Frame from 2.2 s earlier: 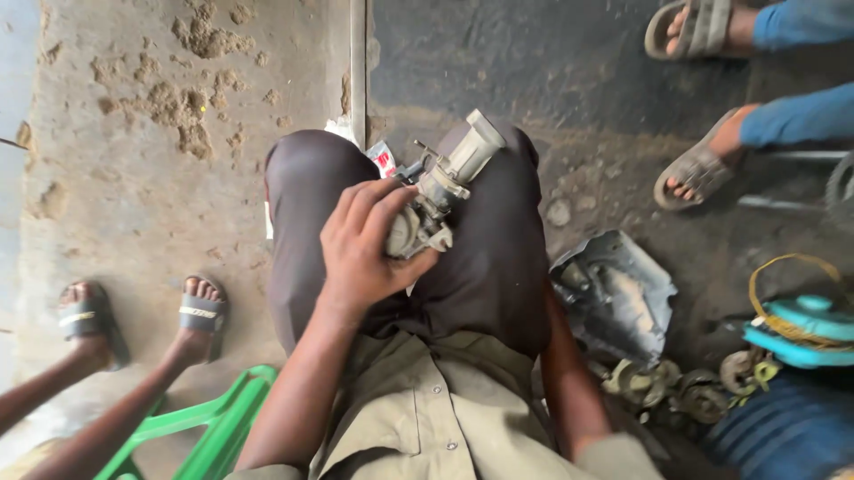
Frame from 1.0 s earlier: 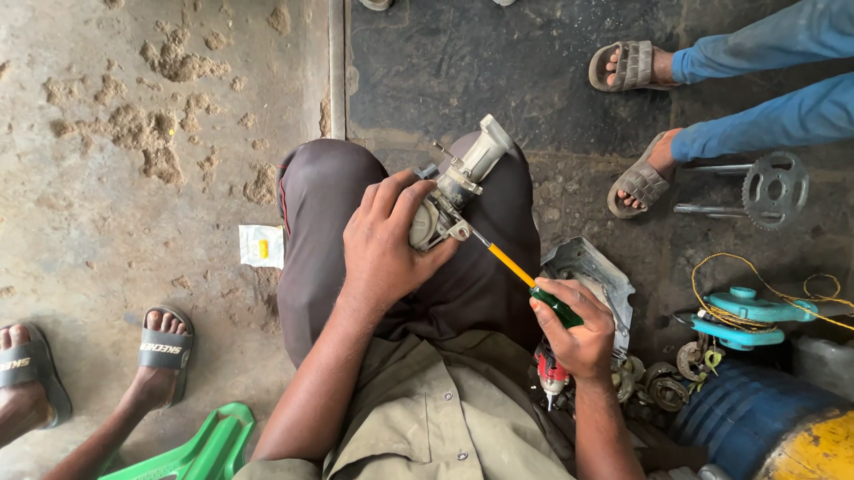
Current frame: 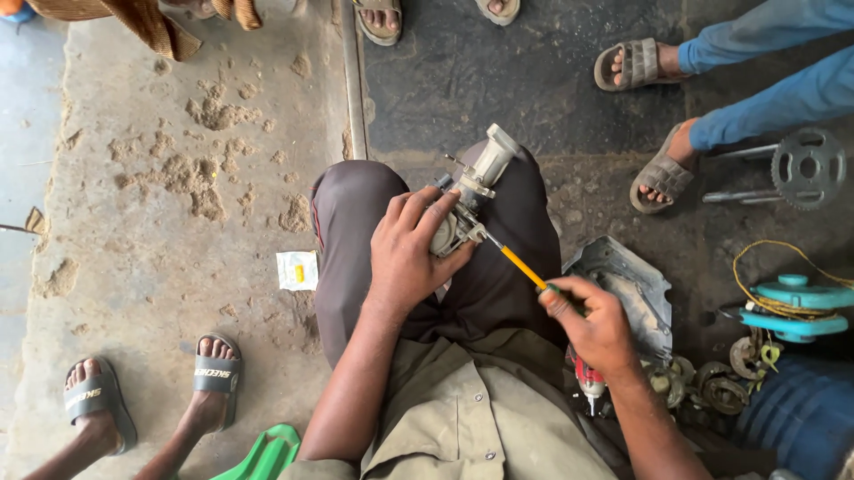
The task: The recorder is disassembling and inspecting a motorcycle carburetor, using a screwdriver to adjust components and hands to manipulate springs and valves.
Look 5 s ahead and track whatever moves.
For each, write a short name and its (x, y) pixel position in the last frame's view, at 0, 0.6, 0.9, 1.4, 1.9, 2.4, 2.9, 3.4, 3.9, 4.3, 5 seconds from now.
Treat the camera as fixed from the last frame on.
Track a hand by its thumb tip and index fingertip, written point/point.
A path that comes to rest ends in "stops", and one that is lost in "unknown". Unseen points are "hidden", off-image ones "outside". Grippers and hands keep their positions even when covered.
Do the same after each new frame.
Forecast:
yellow and green screwdriver: (528, 272) (544, 269) (555, 256) (548, 267) (541, 275) (542, 275) (538, 278) (539, 275) (542, 276) (538, 275) (549, 272)
left hand: (470, 240)/(455, 191) (462, 249)/(441, 199) (463, 254)/(440, 206) (475, 249)/(455, 195) (478, 246)/(458, 195) (482, 246)/(460, 194) (479, 248)/(454, 185) (483, 245)/(450, 172) (486, 257)/(454, 171) (486, 255)/(455, 172) (482, 258)/(463, 192)
right hand: (548, 298)/(540, 294) (562, 289)/(553, 290) (574, 276)/(567, 279) (576, 289)/(564, 293) (564, 299)/(554, 296) (558, 300)/(556, 287) (558, 303)/(553, 293) (566, 298)/(549, 296) (565, 297)/(550, 298) (559, 303)/(553, 293) (572, 297)/(561, 294)

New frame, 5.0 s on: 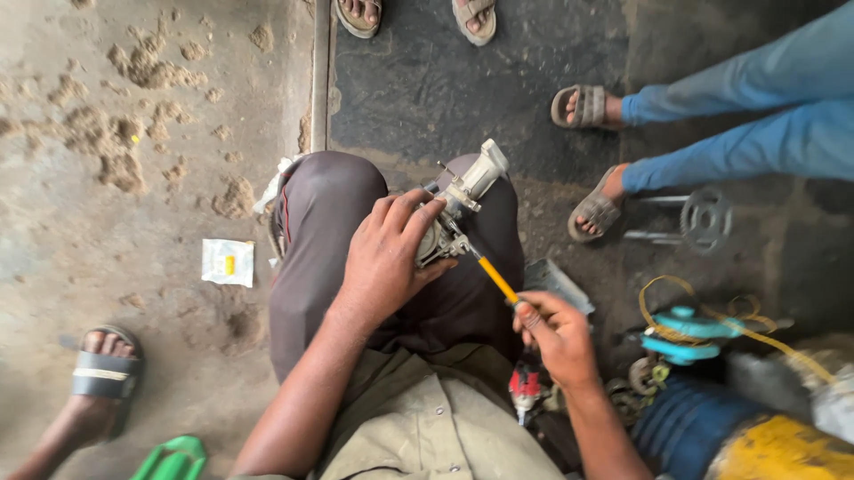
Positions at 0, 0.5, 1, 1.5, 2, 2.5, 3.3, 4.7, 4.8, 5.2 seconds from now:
silver metal carburetor: (455, 201) (451, 201) (455, 200) (455, 199) (456, 197) (454, 196) (453, 194) (454, 184) stops
yellow and green screwdriver: (502, 284) (501, 282) (504, 284) (506, 282) (509, 279) (507, 279) (509, 278) (519, 258) (520, 258) (503, 260)
left hand: (449, 266)/(439, 198) (446, 264)/(438, 198) (452, 263)/(436, 179) (454, 265)/(434, 173) (455, 263)/(435, 177) (451, 262)/(440, 192) (452, 259)/(440, 192) (450, 246)/(426, 171) (449, 246)/(425, 173) (434, 237)/(433, 179)
right hand: (522, 308)/(510, 306) (516, 313)/(517, 293) (525, 305)/(514, 298) (528, 303)/(515, 304) (523, 303)/(529, 286) (532, 300)/(525, 293) (523, 303)/(526, 287) (534, 288)/(548, 266) (536, 287)/(550, 266) (531, 286)/(524, 279)

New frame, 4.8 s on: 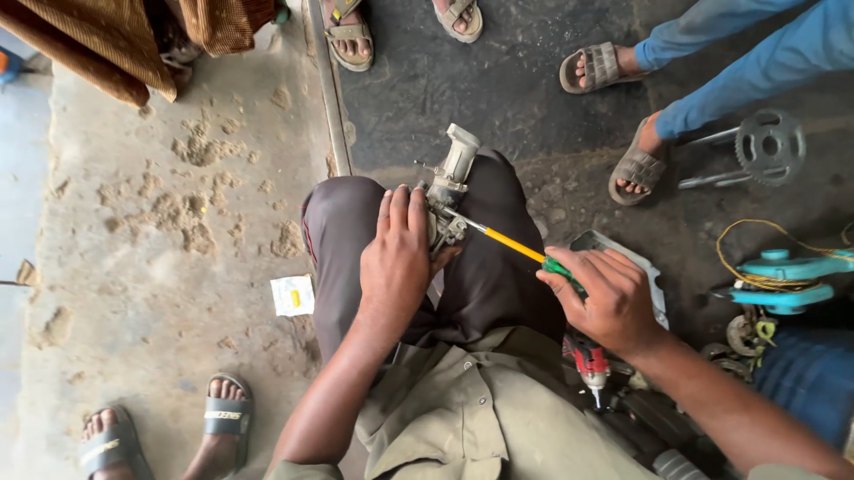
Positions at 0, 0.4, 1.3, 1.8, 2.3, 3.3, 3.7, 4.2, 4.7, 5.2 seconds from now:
silver metal carburetor: (446, 191) (445, 193) (426, 205) (446, 198) (454, 193) (448, 190) (447, 189) (440, 190) (445, 188) (449, 192)
yellow and green screwdriver: (520, 248) (514, 253) (521, 256) (528, 264) (527, 260) (527, 252) (530, 252) (533, 236) (522, 238) (527, 232)
left hand: (455, 249)/(415, 186) (439, 243)/(422, 190) (417, 240)/(415, 203) (425, 242)/(429, 199) (428, 253)/(437, 194) (427, 245)/(431, 192) (421, 244)/(430, 191) (467, 217)/(429, 164) (459, 203)/(443, 175) (459, 211)/(447, 182)
right hand: (543, 274)/(551, 250) (547, 273)/(541, 267) (552, 279)/(542, 275) (552, 286)/(550, 272) (544, 287)/(548, 265) (550, 276)/(549, 249) (557, 272)/(555, 256) (554, 259)/(551, 240) (545, 263)/(543, 239) (548, 255)/(551, 229)

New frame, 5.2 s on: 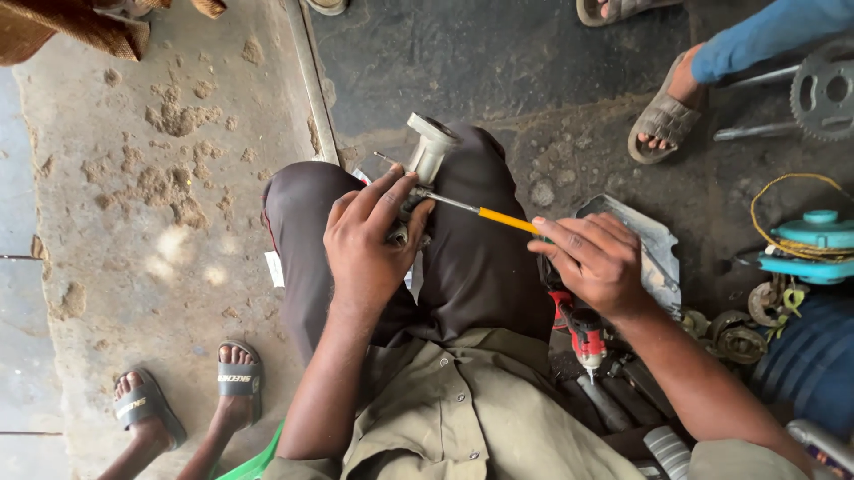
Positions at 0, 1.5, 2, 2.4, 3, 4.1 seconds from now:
silver metal carburetor: (415, 184) (400, 202) (398, 192) (390, 209) (402, 204) (412, 199)
yellow and green screwdriver: (511, 221) (527, 241) (534, 221) (541, 219) (533, 226) (528, 240)
left hand: (429, 205)/(410, 174) (415, 216)/(375, 164) (411, 225)/(399, 198) (407, 234)/(385, 203) (413, 228)/(389, 193) (421, 221)/(408, 194)
right hand: (536, 246)/(538, 219) (540, 269)/(553, 243) (563, 242)/(559, 235) (564, 242)/(556, 233) (559, 246)/(555, 241) (559, 256)/(555, 249)

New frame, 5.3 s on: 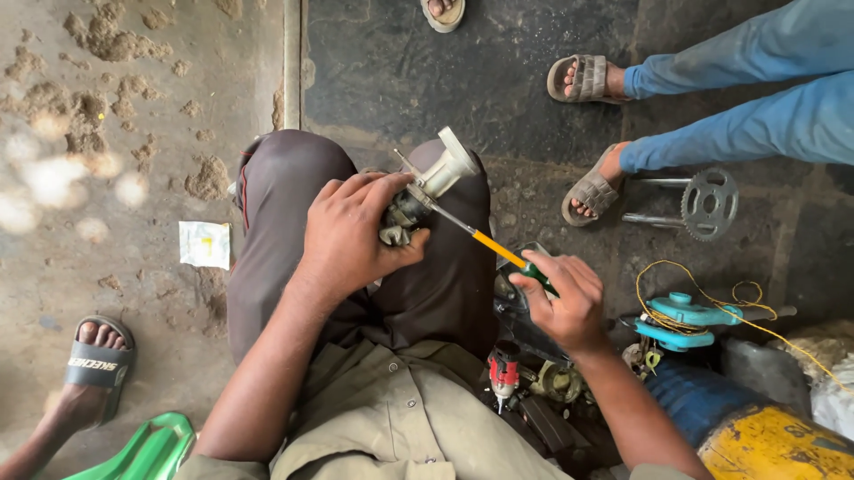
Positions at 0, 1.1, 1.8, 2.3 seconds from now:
yellow and green screwdriver: (503, 252) (492, 265) (489, 269) (520, 206)
left hand: (421, 236)/(406, 177) (415, 243)/(402, 178) (418, 242)/(400, 176) (393, 254)/(367, 184)
right hand: (511, 277)/(524, 255) (505, 290)/(520, 272) (516, 286)/(509, 285) (511, 228)/(517, 224)

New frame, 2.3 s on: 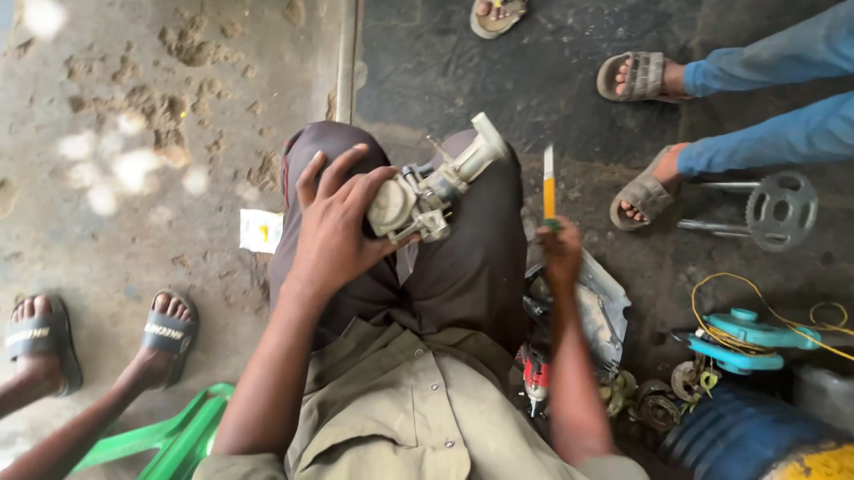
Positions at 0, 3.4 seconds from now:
silver metal carburetor: (432, 188) (444, 165)
left hand: (415, 236)/(393, 166) (405, 201)/(408, 150)

